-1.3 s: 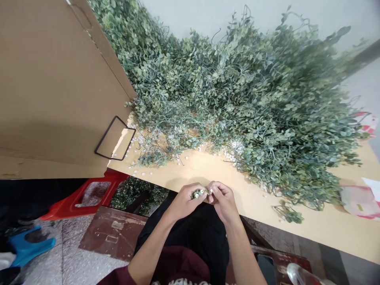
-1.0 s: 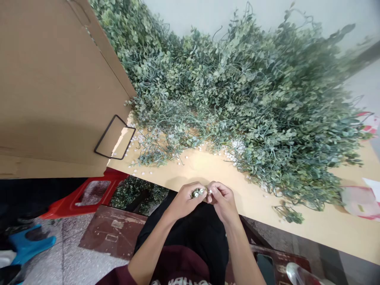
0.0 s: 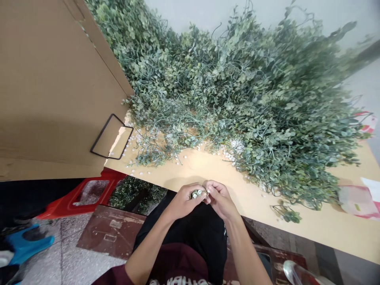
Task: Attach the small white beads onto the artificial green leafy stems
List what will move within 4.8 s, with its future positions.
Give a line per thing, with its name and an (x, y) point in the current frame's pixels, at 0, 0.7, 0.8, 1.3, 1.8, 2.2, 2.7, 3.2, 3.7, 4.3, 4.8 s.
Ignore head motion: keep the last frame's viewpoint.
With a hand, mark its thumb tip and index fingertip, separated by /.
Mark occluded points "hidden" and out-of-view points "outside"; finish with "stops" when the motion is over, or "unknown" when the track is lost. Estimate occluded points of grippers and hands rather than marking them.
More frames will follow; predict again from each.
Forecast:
green leafy sprig with white beads: (197, 194) (196, 193) (195, 193) (196, 189) (197, 189) (196, 187) (193, 182) (190, 183) (189, 182) (189, 183) (188, 185)
left hand: (207, 193)/(208, 202) (206, 193)/(207, 201) (206, 192)/(206, 201) (205, 189)/(204, 197) (205, 188)/(204, 197) (203, 184)/(202, 193) (201, 180)/(202, 185) (199, 181)/(199, 186) (197, 180)/(195, 189) (197, 182)/(197, 190) (196, 185)/(196, 193)
right hand: (209, 186)/(207, 193) (207, 188)/(206, 193) (207, 188)/(207, 193) (208, 186)/(207, 193) (207, 184)/(206, 191) (207, 182)/(205, 188) (205, 180)/(202, 184) (203, 179)/(201, 183) (201, 181)/(199, 179) (201, 182)/(198, 182) (200, 184)/(196, 183)

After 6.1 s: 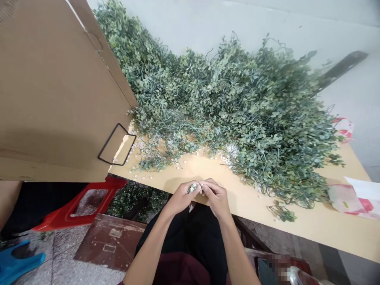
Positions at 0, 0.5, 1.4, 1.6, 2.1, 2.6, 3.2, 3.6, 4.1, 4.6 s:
green leafy sprig with white beads: (194, 188) (194, 188) (192, 187) (192, 187) (191, 187) (190, 187) (191, 187) (191, 187) (170, 209) (148, 210)
left hand: (202, 186)/(201, 194) (201, 186)/(200, 196) (199, 185)/(197, 194) (198, 185)/(197, 194) (199, 184)/(197, 193) (198, 185)/(196, 194) (199, 185)/(195, 194) (200, 187)/(193, 193) (175, 214)/(175, 205) (151, 212)/(152, 198)
right hand: (203, 187)/(199, 184) (203, 187)/(199, 185) (203, 186)/(197, 184) (202, 187)/(197, 185) (202, 186)/(198, 184) (202, 186)/(200, 187) (202, 187)/(199, 186) (201, 187)/(200, 189) (202, 179)/(197, 169) (239, 111)/(233, 111)

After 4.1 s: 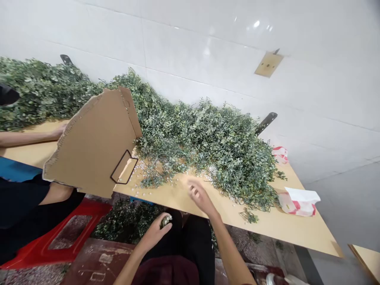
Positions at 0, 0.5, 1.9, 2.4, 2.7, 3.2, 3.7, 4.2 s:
green leafy sprig with white beads: (166, 220) (147, 224) hidden hidden hidden hidden hidden hidden
small green leafy sprig: hidden hidden (227, 178) (227, 243) (224, 248) (204, 230) (191, 220) (197, 213)
left hand: (170, 223)/(170, 217) (149, 224)/(150, 212) (180, 147)/(181, 149) (178, 162)/(178, 159) (167, 185)/(168, 169) (199, 236)/(203, 228) (182, 208)/(184, 220) (192, 216)/(193, 218)
right hand: (191, 190)/(188, 184) (213, 144)/(210, 144) (225, 170)/(228, 181) (232, 223)/(225, 225) (218, 226)/(212, 230) (197, 216)/(197, 220) (188, 217)/(192, 226) (192, 214)/(194, 225)

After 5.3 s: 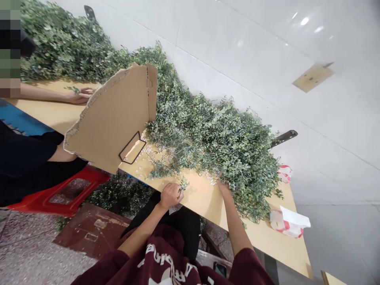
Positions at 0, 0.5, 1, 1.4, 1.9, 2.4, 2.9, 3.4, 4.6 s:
pile of small white beads: (213, 177) (213, 179) (207, 181) (202, 182) (205, 182) (198, 181) (191, 179) (195, 182) (199, 181)

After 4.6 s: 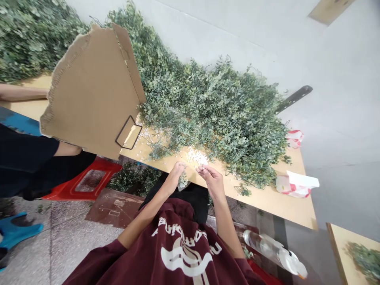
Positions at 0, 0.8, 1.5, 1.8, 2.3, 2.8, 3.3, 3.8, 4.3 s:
small green leafy sprig: hidden (193, 174) (194, 162) (195, 163) stops
right hand: (204, 170)/(203, 166) (200, 168)/(199, 170) (202, 158)/(202, 159) stops

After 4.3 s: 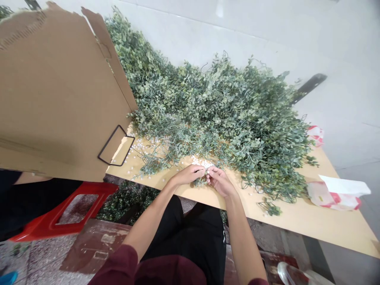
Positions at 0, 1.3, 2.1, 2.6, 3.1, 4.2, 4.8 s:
small green leafy sprig: (201, 180) (201, 180) (201, 180) (202, 178) (204, 177) (191, 185) (194, 187)
left hand: (206, 172)/(200, 178) (207, 172)/(204, 180) (207, 172)/(205, 180) (206, 170)/(204, 178) (207, 170)/(204, 178) (195, 189)/(192, 188) (197, 188)/(194, 188)
right hand: (209, 172)/(209, 173) (209, 172)/(208, 174) (209, 171)/(208, 174) (210, 169)/(208, 170) (210, 169)/(210, 171) (213, 183)/(210, 179) (206, 181)/(206, 183)

